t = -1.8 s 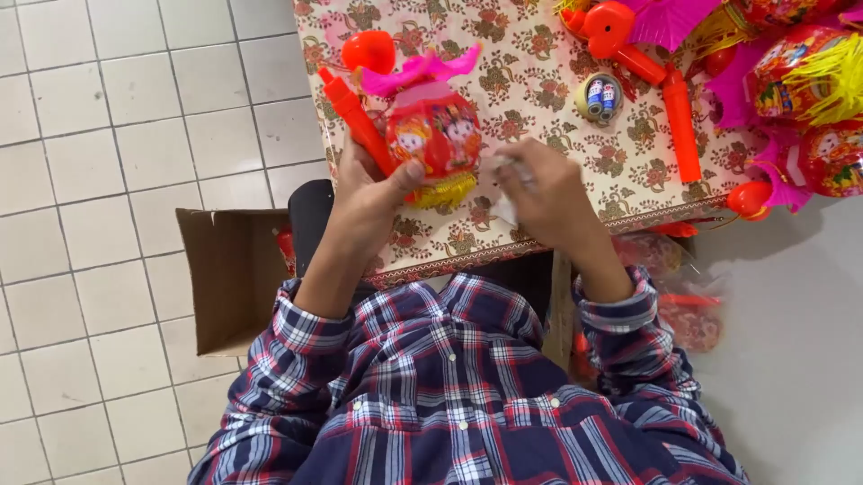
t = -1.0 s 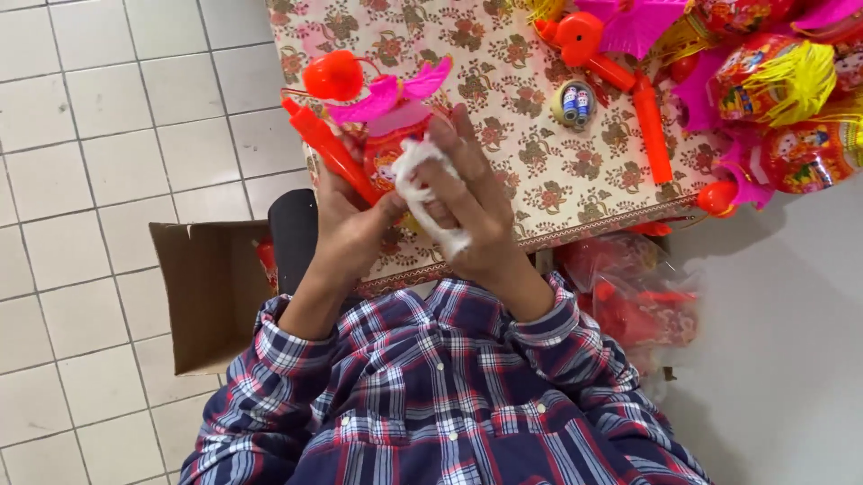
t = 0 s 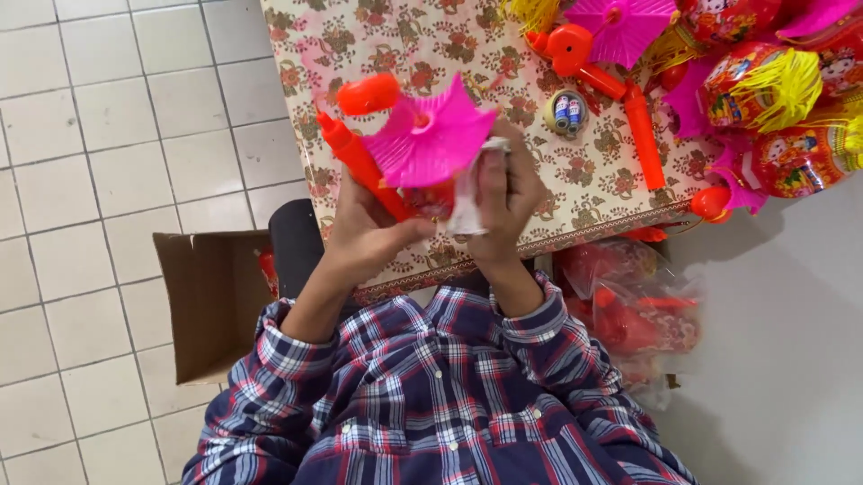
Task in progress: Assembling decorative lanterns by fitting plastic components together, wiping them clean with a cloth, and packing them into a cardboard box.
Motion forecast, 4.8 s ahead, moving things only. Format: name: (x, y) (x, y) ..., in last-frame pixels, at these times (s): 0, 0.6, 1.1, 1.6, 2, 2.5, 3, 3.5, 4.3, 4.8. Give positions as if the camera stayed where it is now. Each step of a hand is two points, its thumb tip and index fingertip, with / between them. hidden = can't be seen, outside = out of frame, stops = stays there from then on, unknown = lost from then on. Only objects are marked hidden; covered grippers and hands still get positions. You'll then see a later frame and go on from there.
round red lantern with pink roof and handle: (426, 159) (431, 179) (419, 173) (404, 156) (388, 148) (408, 154) (426, 169) (440, 173) (442, 172) (454, 186)
white wiping cloth: (472, 193) (513, 145) (489, 148) (458, 176) (448, 136) (471, 166) (489, 208) (505, 145) (473, 160) (499, 159)
left hand: (438, 229)/(397, 155) (421, 239)/(389, 167) (423, 233)/(390, 161) (415, 216)/(379, 161) (394, 216)/(373, 162) (406, 206)/(375, 153) (395, 203)/(352, 176) (435, 216)/(399, 153) (433, 206)/(402, 176) (433, 215)/(409, 191)
right hand: (500, 162)/(476, 130) (489, 137)/(454, 142) (493, 155)/(476, 117) (478, 188)/(479, 132) (452, 165)/(443, 108) (456, 194)/(470, 137) (486, 165)/(484, 194) (496, 157)/(520, 136) (477, 181)/(482, 158) (499, 165)/(505, 152)

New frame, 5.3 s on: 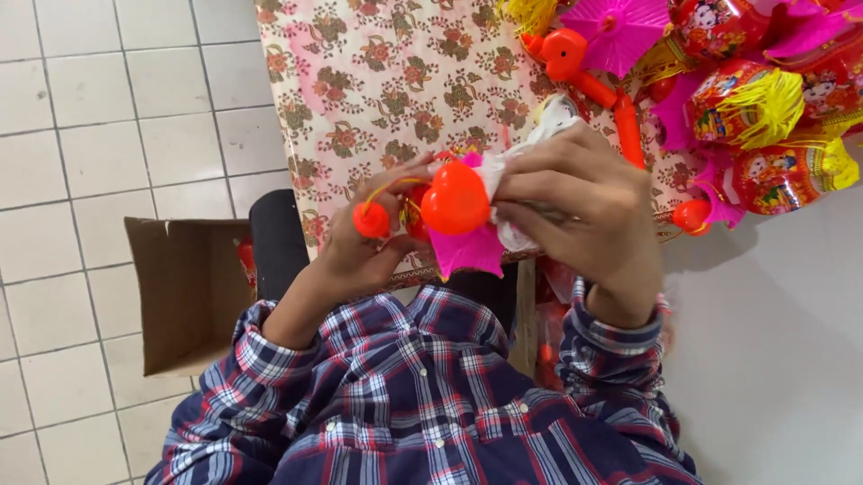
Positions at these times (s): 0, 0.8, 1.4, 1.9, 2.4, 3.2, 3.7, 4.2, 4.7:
round red lantern with pink roof and handle: (456, 222) (432, 185) (428, 155) (412, 145) (369, 127) (417, 144) (415, 144) (392, 151) (402, 153)
white wiping cloth: (519, 162) (478, 159) (470, 159) (416, 202) (536, 91) (489, 180) (623, 134) (474, 171) (488, 145)
left hand: (431, 238)/(422, 180) (415, 218)/(384, 209) (415, 213)/(377, 173) (413, 200)/(369, 179) (330, 162)/(311, 147) (427, 202)/(357, 150) (401, 190)/(351, 156) (358, 192)/(323, 161) (368, 192)/(346, 166)
right hand: (484, 203)/(499, 193) (490, 175)/(509, 162) (447, 209)/(459, 190) (414, 241)/(417, 225) (523, 112)/(536, 107) (475, 164)/(482, 155) (702, 113)/(679, 85) (468, 166)/(467, 150) (483, 148)/(471, 135)

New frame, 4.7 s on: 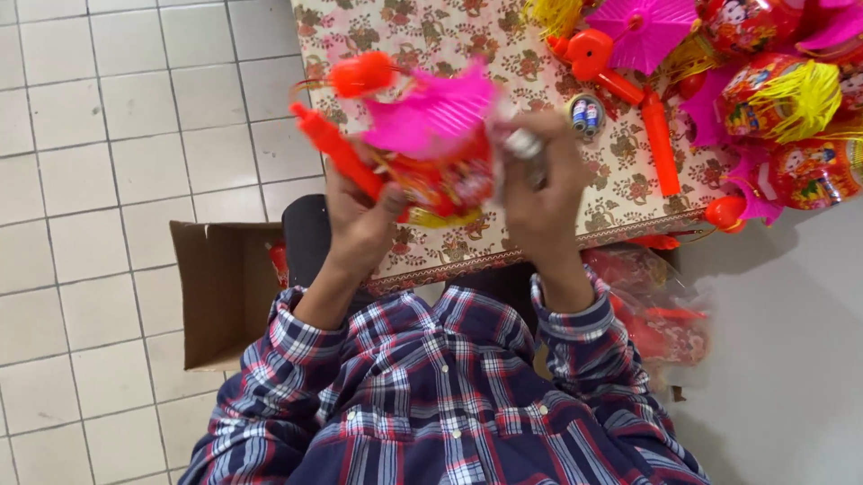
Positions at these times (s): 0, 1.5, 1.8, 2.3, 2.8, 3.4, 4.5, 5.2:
round red lantern with pink roof and handle: (434, 151) (430, 130) (446, 135) (342, 181) (259, 196) (235, 190) (272, 297) (272, 297)
white wiping cloth: (515, 145) (524, 122) (538, 124) stops
tall red lantern with child and flower print: hidden hidden hidden hidden hidden (291, 165) (298, 165) (234, 222)
left hand: (402, 188)/(381, 164) (382, 146)/(383, 122) (385, 165)/(403, 129) (336, 250)/(301, 198) (238, 238)/(223, 203) (239, 201)/(213, 189) (315, 193)/(272, 165) (268, 263)/(220, 220)
right hand: (513, 143)/(501, 131) (521, 131)/(525, 89) (497, 162)/(496, 111) (377, 241)/(372, 201) (301, 214)/(276, 198) (271, 198)/(237, 180) (322, 191)/(317, 177) (292, 175)/(257, 163)

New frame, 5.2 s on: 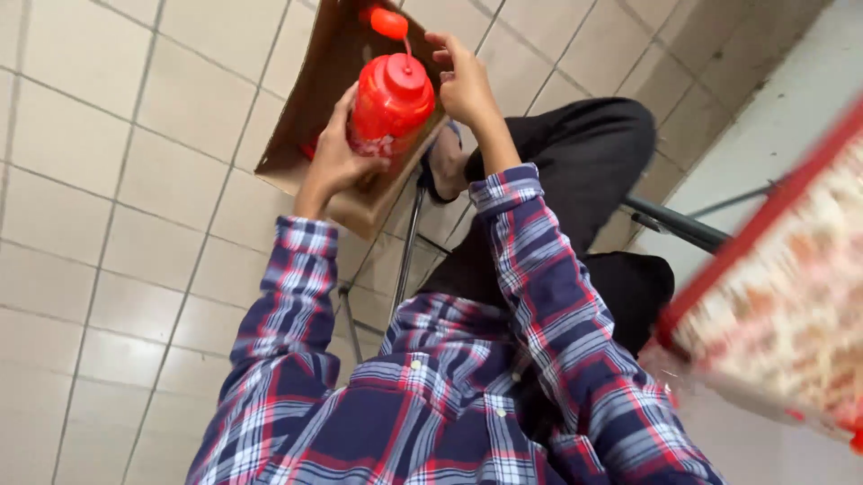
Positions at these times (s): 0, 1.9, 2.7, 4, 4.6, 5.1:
tall red lantern with child and flower print: (391, 105) outside stops
red tubular lantern handle: hidden (757, 306) (713, 269) (715, 266) (715, 265) (726, 267)
left hand: (385, 165)/(361, 83) (744, 48)/outside (713, 259)/(701, 233) (703, 251)/(703, 239) (707, 247)/(705, 233) (715, 247)/(711, 224)
right hand: (452, 77)/(425, 37) (754, 310)/(758, 286) (685, 267)/(720, 252) (726, 277)/(715, 249) (694, 264)/(725, 254) (698, 263)/(733, 257)

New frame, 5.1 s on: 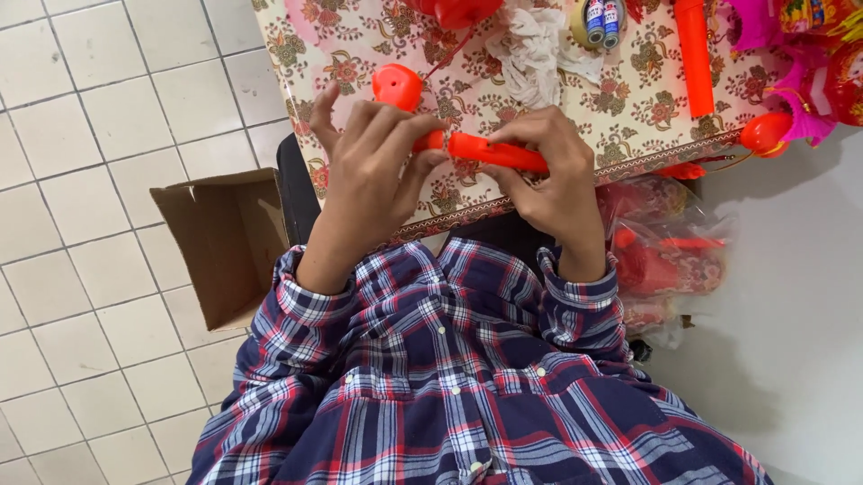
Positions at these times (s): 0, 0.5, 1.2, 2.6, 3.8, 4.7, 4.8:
red tubular lantern handle: (494, 152) (462, 186) (450, 164) (456, 168) (511, 150) (503, 165) (500, 167)
pair of blue and white batteries: (603, 20) (603, 20) (612, 11) (530, 205) (490, 139) hidden hidden
left hand: (450, 148)/(438, 128) (477, 206)/(479, 162) (443, 167)/(453, 135) (450, 171)/(453, 144) (381, 173)/(391, 164) (455, 173)/(457, 151) (451, 168)/(456, 153)
right hand: (482, 163)/(497, 137) (455, 207)/(471, 165) (613, 26)/outside (526, 240)/(583, 226) (514, 165)/(495, 140) (515, 163)/(507, 135) (512, 168)/(513, 129)

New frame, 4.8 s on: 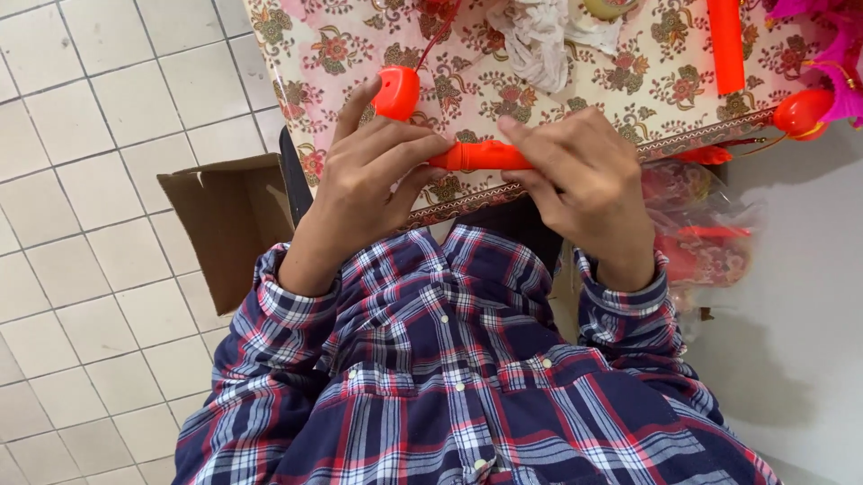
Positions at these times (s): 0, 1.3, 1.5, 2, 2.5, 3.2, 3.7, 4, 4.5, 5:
tall red lantern with child and flower print: (437, 5) (437, 5) (437, 5) (437, 5) (437, 5) hidden hidden hidden (407, 81) (401, 81)
red tubular lantern handle: (496, 156) (488, 144) (498, 132) (485, 137) (486, 144) (519, 131) (580, 102) (623, 66) (586, 55) (603, 54)
left hand: (443, 158)/(448, 142) (434, 147)/(437, 133) (434, 141)/(431, 124) (426, 143)/(423, 121) (435, 151)/(427, 125) (282, 26)/outside unknown
right hand: (510, 158)/(509, 115) (549, 121)/(537, 118) (533, 140)/(532, 114) (514, 146)/(513, 123) (493, 161)/(501, 135) (563, 133)/(520, 123) (607, 106)/(546, 74) (631, 87)/(607, 37) (588, 79)/(565, 20) (615, 78)/(569, 37)

